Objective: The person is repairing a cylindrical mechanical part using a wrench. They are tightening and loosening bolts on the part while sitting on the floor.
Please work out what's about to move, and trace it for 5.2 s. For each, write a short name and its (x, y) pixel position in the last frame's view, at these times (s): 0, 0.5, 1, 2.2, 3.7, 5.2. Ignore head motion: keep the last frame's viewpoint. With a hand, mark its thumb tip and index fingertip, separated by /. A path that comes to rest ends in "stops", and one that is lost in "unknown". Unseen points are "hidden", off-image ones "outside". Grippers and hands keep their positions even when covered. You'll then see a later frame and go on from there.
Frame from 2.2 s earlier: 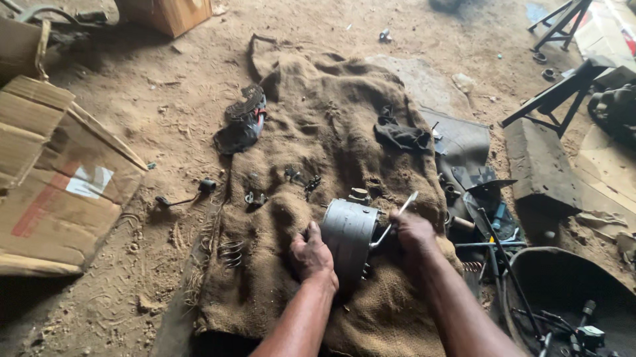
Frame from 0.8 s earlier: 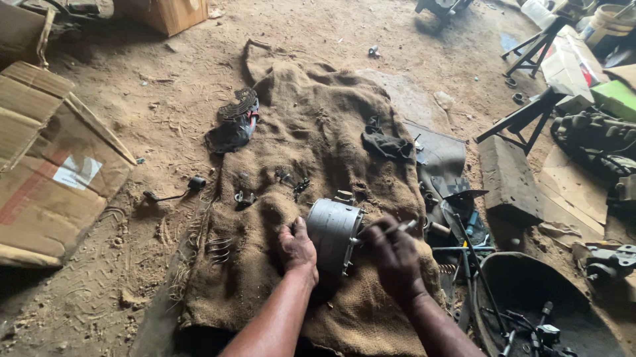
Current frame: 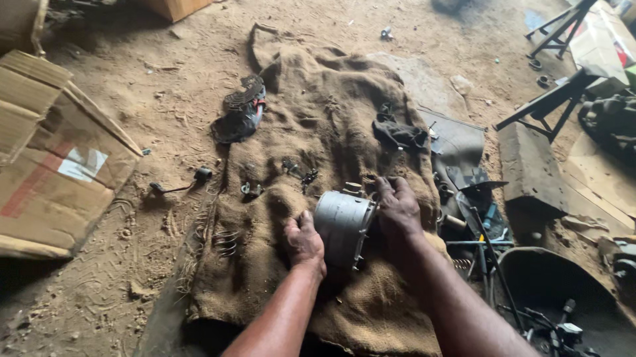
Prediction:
metal ring wrench: (382, 198) (402, 207) (403, 218) (388, 235) (369, 252) (394, 244)
left hand: (302, 213)/(305, 215) (305, 216)/(308, 215) (309, 212)/(314, 216) (308, 212)/(301, 214) (308, 210)/(310, 214) (303, 228)/(298, 233)
right hand: (381, 181)/(376, 189) (399, 207)/(398, 206) (392, 221)/(396, 216) (370, 236)/(368, 234) (369, 234)/(361, 237) (388, 235)/(379, 242)

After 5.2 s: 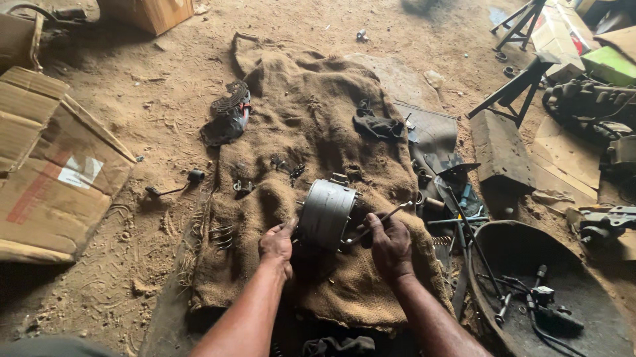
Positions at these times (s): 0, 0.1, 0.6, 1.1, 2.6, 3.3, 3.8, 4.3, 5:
metal ring wrench: (378, 222) (375, 222) (348, 254) (367, 202) (363, 227) (359, 218) (377, 217) (368, 227) (360, 220)
left hand: (295, 219)/(292, 225) (295, 218)/(297, 219) (291, 217)/(287, 227) (292, 226)/(288, 229) (344, 220)/(299, 206) (342, 220)/(302, 205) (343, 219)/(300, 205) (343, 218)/(298, 203) (341, 218)/(305, 203)
right hand: (371, 214)/(364, 223) (368, 216)/(362, 224) (338, 246)/(339, 250) (364, 204)/(360, 214) (350, 227)/(350, 230) (362, 201)/(353, 220) (377, 211)/(372, 214) (362, 224)/(361, 227) (363, 214)/(362, 224)

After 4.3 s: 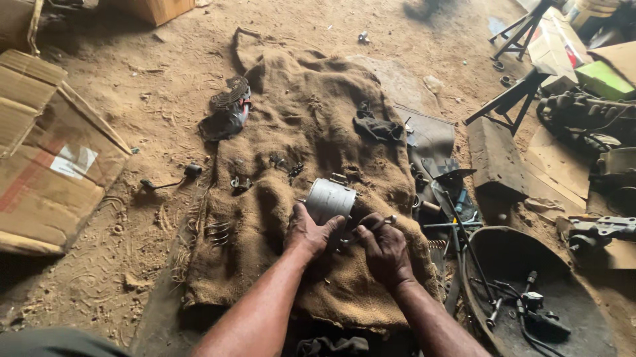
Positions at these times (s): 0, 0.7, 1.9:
metal ring wrench: (370, 229) (362, 221) (382, 209)
right hand: (364, 226)/(362, 229) (365, 216)/(363, 225) (376, 207)/(375, 212)

